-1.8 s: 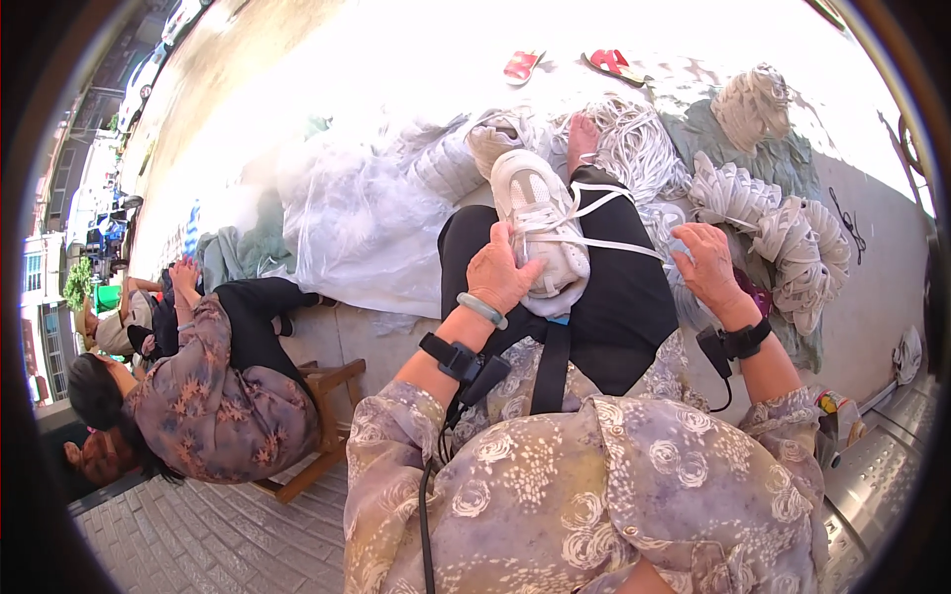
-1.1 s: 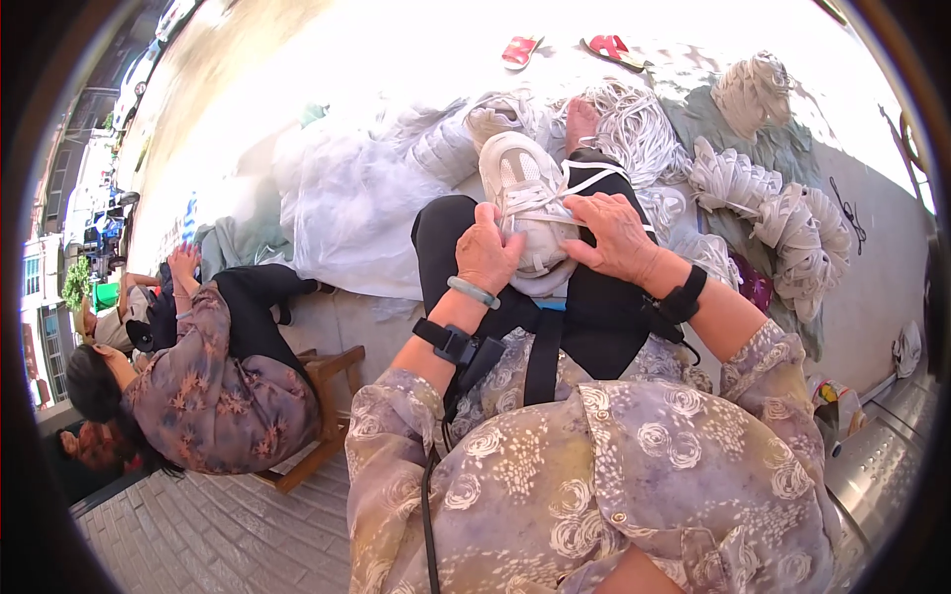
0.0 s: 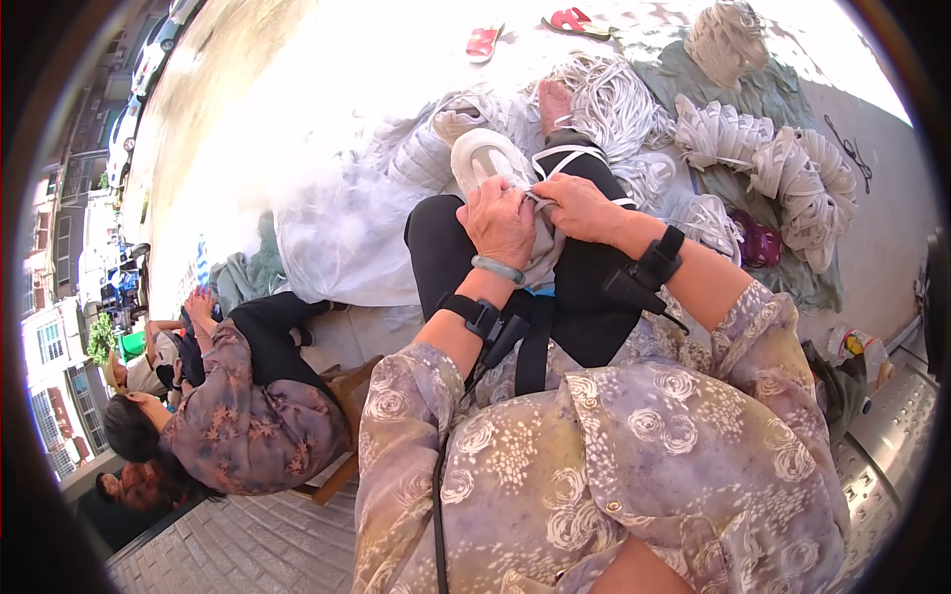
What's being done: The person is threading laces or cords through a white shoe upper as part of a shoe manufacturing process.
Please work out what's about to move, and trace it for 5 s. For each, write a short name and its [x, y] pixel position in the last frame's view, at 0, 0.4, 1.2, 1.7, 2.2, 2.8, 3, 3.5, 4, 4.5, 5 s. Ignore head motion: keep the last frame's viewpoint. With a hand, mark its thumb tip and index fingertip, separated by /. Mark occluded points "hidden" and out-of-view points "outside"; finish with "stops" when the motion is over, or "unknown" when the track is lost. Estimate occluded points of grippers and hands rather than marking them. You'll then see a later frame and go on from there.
white shoelace: [535, 190] [520, 195] [515, 200] [519, 196] [513, 198] stops
left hand: [527, 204]/[521, 198] [481, 221]/[478, 218] [453, 232]/[447, 227] [502, 224]/[489, 226] [505, 223]/[495, 224] [502, 224]/[494, 224] [501, 224]/[496, 223] [505, 223]/[496, 226] [444, 283]/[439, 290] [445, 296]/[443, 302] [428, 282]/[428, 288]
right hand: [552, 211]/[540, 200] [562, 216]/[544, 178] [541, 170]/[558, 178] [547, 172]/[544, 168] [543, 195]/[542, 197] [546, 200]/[548, 205] [547, 201]/[546, 202] [540, 193]/[537, 193] [536, 195]/[534, 191] [548, 197]/[545, 195] [589, 198]/[595, 202]

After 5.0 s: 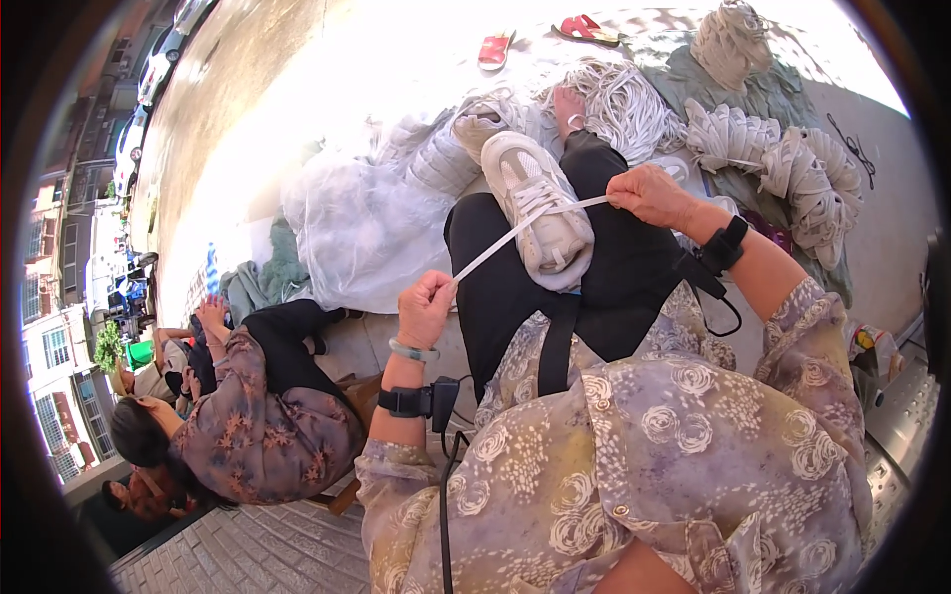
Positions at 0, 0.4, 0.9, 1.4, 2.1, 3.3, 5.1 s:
white shoe upper: [538, 208] [538, 208] [538, 208] [538, 208] [538, 208] [539, 205] [521, 180]
white shoelace: [539, 203] [536, 205] [542, 206] [540, 203] [542, 194] [540, 195] [535, 179]
left hand: [453, 284]/[453, 290] [438, 299]/[435, 290] [367, 399]/[368, 404] [495, 311]/[497, 331] [490, 218]/[504, 232] [513, 217]/[512, 219] [555, 215]/[547, 210]
right hand: [613, 199]/[618, 203] [648, 198]/[642, 188] [828, 204]/[826, 192] [671, 249]/[666, 256] [581, 177]/[577, 189] [567, 197]/[573, 195] [553, 203]/[550, 196]

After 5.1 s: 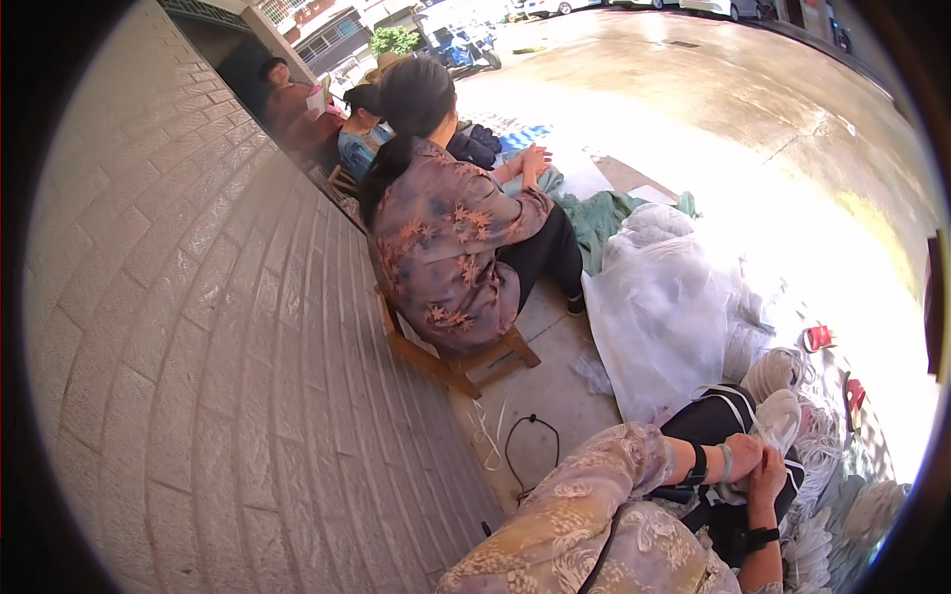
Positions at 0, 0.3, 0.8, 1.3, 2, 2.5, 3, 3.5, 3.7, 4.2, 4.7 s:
left hand: [749, 462]/[749, 454] [748, 461]/[751, 452] [752, 455]/[754, 449] [740, 463]/[750, 446] [811, 498]/[809, 491] [795, 503]/[792, 504] [748, 420]/[748, 418] [744, 446]/[745, 438] [742, 445]/[742, 437] [744, 444]/[743, 440] [737, 448]/[746, 438]
right hand: [759, 457]/[763, 452] [759, 455]/[762, 454] [766, 448]/[767, 447] [786, 489]/[788, 493] [825, 533]/[826, 530] [808, 517]/[817, 510] [764, 480]/[767, 477] [749, 474]/[760, 472] stops

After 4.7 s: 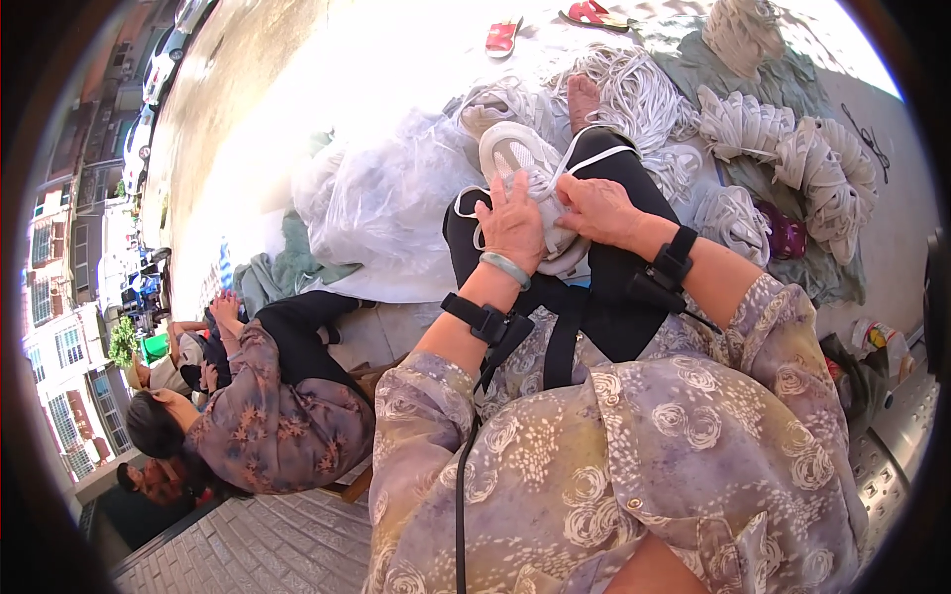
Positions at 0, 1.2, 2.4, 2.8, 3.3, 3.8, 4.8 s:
white shoe upper: [533, 193] [528, 172] [536, 192] [527, 185] [534, 183] [531, 176] [528, 171]
white shoelace: [545, 181] [526, 167] [545, 184] [531, 176] [550, 174] [533, 168] [548, 163]
left hand: [533, 225]/[526, 208] [561, 189]/[548, 169] [536, 234]/[528, 221] [529, 218]/[526, 207] [520, 190]/[519, 180] [480, 168]/[481, 165] [523, 178]/[522, 169]
right hand: [563, 222]/[570, 201] [558, 176]/[564, 173] [600, 193]/[590, 184] [576, 198]/[570, 195] [685, 182]/[683, 175] [608, 189]/[605, 190] [566, 197]/[567, 157]

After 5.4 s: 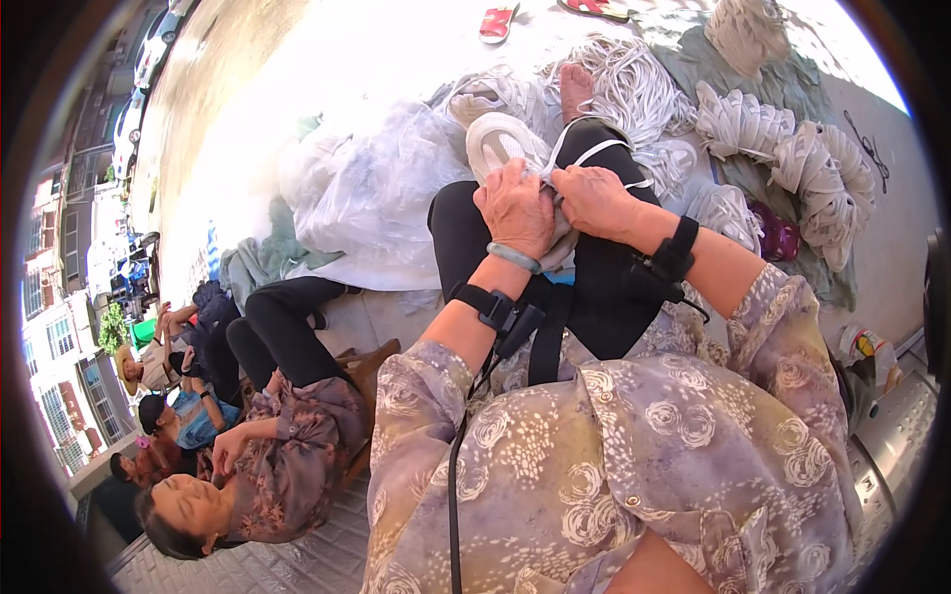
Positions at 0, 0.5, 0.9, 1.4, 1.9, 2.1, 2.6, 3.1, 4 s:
white shoelace: [545, 169] [530, 181] [527, 179] [535, 180] [539, 184] [533, 188] [531, 188] [523, 191] [520, 196]
left hand: [546, 193]/[539, 186] [488, 225]/[485, 222] [394, 342]/[389, 337] [501, 216]/[493, 210] [523, 226]/[515, 228] [497, 278]/[491, 282] [471, 350]/[463, 351] [447, 337]/[444, 343] [497, 385]/[493, 382]
right hand: [566, 201]/[565, 192] [570, 204]/[559, 183] [567, 183]/[577, 167] [579, 141]/[588, 130] [589, 142]/[578, 140] [572, 163]/[562, 160] [564, 183]/[559, 176] [567, 182]/[561, 175] [580, 190]/[585, 190]

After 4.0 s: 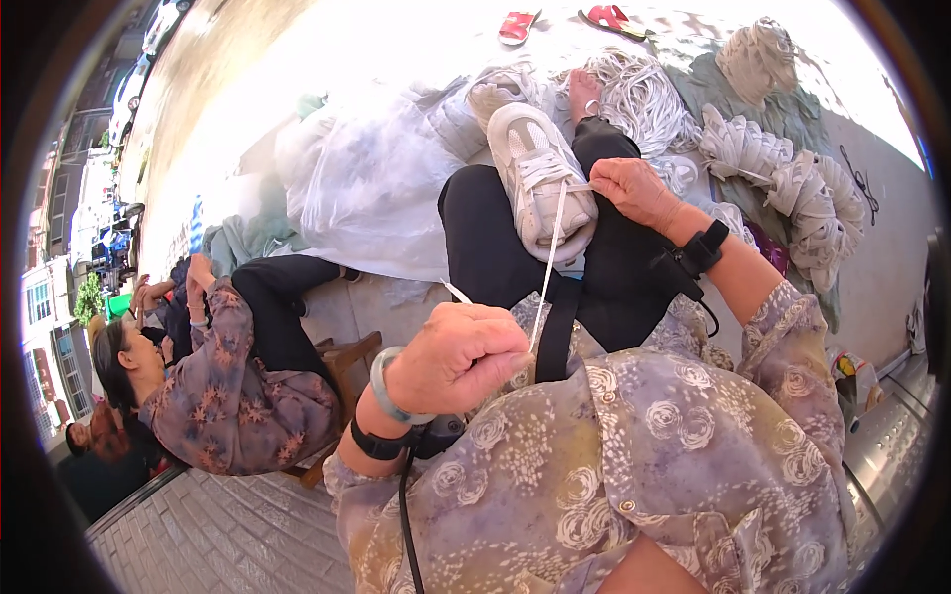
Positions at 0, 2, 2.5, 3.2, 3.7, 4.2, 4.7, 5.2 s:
white shoelace: [547, 174] hidden hidden [573, 169] [566, 170] [569, 171] [570, 171] [554, 179]
left hand: [520, 361]/[515, 358] [497, 244]/[507, 215] [498, 240]/[508, 210] [500, 239]/[516, 214] [501, 236]/[514, 213] [507, 234]/[518, 212] [504, 235]/[514, 212] [489, 243]/[503, 219]

